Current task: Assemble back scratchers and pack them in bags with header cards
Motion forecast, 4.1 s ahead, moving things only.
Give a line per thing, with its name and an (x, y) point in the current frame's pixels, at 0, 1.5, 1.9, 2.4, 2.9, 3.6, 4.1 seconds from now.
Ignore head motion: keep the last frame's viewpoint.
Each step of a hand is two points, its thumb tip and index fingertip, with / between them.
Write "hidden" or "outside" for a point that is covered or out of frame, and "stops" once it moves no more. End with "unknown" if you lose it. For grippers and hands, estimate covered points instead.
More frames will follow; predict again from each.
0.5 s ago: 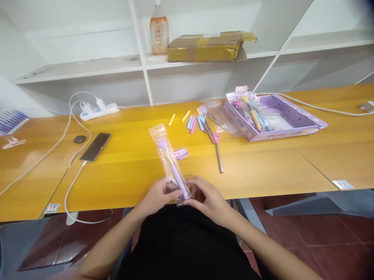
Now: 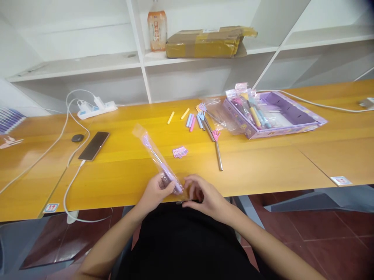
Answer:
purple back scratcher: (162, 163) (169, 166) (170, 166) (170, 166) (172, 166) (174, 193) (175, 201)
clear plastic bag: (159, 160) (164, 159) (165, 158) (165, 158) (167, 157) (172, 183) (176, 199)
left hand: (178, 182)/(176, 182) (182, 190)/(181, 184) (182, 192)/(181, 186) (182, 190)/(181, 185) (183, 191)/(185, 188) (168, 171)/(170, 168) (164, 162)/(163, 172)
right hand: (184, 209)/(182, 184) (186, 187)/(192, 189) (187, 186)/(186, 182) (187, 185)/(186, 181) (185, 189)/(189, 191) (182, 223)/(187, 224) (188, 161)/(187, 163)

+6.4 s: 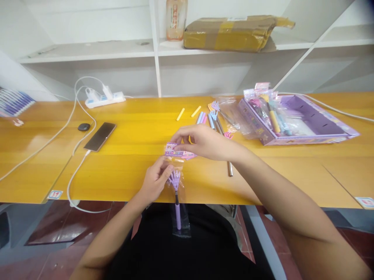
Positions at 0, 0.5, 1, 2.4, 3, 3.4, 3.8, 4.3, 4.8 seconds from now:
pink and purple header card: (174, 150) (174, 150) (173, 147) (175, 157) (175, 157) (176, 160) (178, 157) (176, 159) (175, 165)
left hand: (172, 165)/(173, 164) (174, 166)/(174, 163) (174, 167)/(176, 158) (175, 167)/(178, 162) (175, 167)/(178, 160) (175, 168)/(178, 159) (174, 170)/(171, 151) (174, 170)/(172, 152) (176, 173)/(174, 157)
right hand: (175, 148)/(171, 146) (175, 148)/(173, 149) (174, 144)/(173, 147) (172, 154)/(178, 155) (171, 148)/(178, 151) (172, 154)/(179, 152) (171, 146)/(176, 146) (171, 145)/(170, 146) (171, 146)/(169, 147)

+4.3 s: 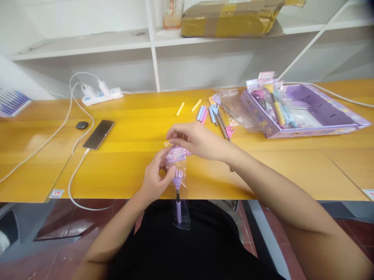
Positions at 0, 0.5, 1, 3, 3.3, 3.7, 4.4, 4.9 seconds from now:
yellow handle sleeve: (180, 109) (180, 109) (180, 109) (180, 109) (180, 109) (180, 109) (181, 109) (167, 125)
left hand: (174, 166)/(172, 149) (176, 169)/(174, 154) (175, 166)/(169, 149) (169, 168)/(175, 157) (173, 166)/(178, 159) (173, 145)/(173, 147) (174, 115)/(175, 111) (164, 133)/(163, 129)
right hand: (170, 141)/(169, 142) (169, 142)/(168, 144) (173, 158)/(174, 158) unknown

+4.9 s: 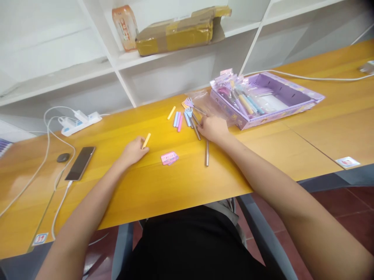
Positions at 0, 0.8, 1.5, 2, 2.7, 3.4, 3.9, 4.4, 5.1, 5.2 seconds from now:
yellow handle sleeve: (146, 141) (148, 171) (172, 187) (172, 188) (168, 193) (165, 194) (165, 193) (162, 193) stops
yellow-claw telescopic back scratcher: hidden (214, 92) (228, 173) (220, 174) (212, 175) (209, 179) (203, 177) (198, 181) (189, 188) (188, 188)
left hand: (146, 148)/(145, 145) (146, 179)/(145, 186) (166, 190)/(169, 194) (168, 191)/(171, 193) (166, 194)/(169, 195) (166, 195)/(168, 196) (165, 192)/(167, 194) (163, 193)/(165, 196) stops
right hand: (199, 126)/(203, 125) (235, 103)/(235, 108) (191, 176)/(190, 179) (189, 183)/(189, 183) (183, 188)/(182, 186) (178, 193)/(176, 189) (233, 153)/(208, 157) (221, 161)/(195, 168) (203, 173)/(178, 180) (201, 174)/(176, 181)

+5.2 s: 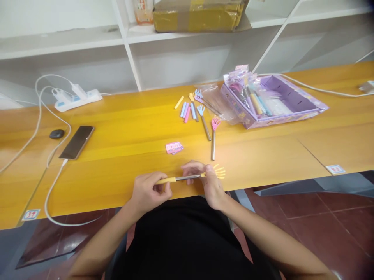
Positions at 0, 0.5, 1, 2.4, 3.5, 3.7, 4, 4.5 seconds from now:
yellow handle sleeve: (166, 180) (166, 180) (160, 171) (108, 165) (109, 164) (111, 165) (125, 167) (166, 168)
yellow-claw telescopic back scratcher: (193, 177) (191, 178) (182, 162) (198, 157) (194, 157) (192, 158) (191, 160) (183, 165)
left hand: (165, 182)/(167, 183) (167, 183)/(168, 184) (164, 173)/(163, 174) (104, 165)/(103, 164) (107, 168)/(110, 163) (107, 170)/(112, 165) (119, 171)/(125, 166) (163, 171)/(167, 169)
right hand: (210, 164)/(182, 169) (204, 165)/(177, 167) (207, 162)/(213, 142) (278, 147)/(280, 149) (267, 151)/(270, 152) (262, 152)/(264, 152) (253, 153)/(250, 152) (199, 165)/(193, 167)

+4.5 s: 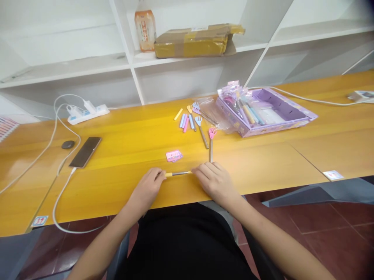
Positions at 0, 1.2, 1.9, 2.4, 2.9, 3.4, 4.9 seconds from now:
yellow handle sleeve: (167, 175) (144, 179) (111, 185) (113, 183) (114, 184) (158, 184) (165, 186)
yellow-claw telescopic back scratcher: (183, 173) (179, 177) (191, 178) (190, 178) (189, 179) (182, 180) (180, 184)
left hand: (165, 179)/(168, 176) (142, 180)/(142, 178) (109, 187)/(108, 187) (108, 187)/(114, 181) (108, 188)/(116, 183) (153, 187)/(159, 183) (165, 188)/(168, 185)
right hand: (198, 172)/(192, 174) (216, 177)/(209, 175) (264, 171)/(264, 172) (263, 171)/(263, 172) (262, 178)/(256, 172) (204, 183)/(194, 178) (191, 185)/(188, 180)

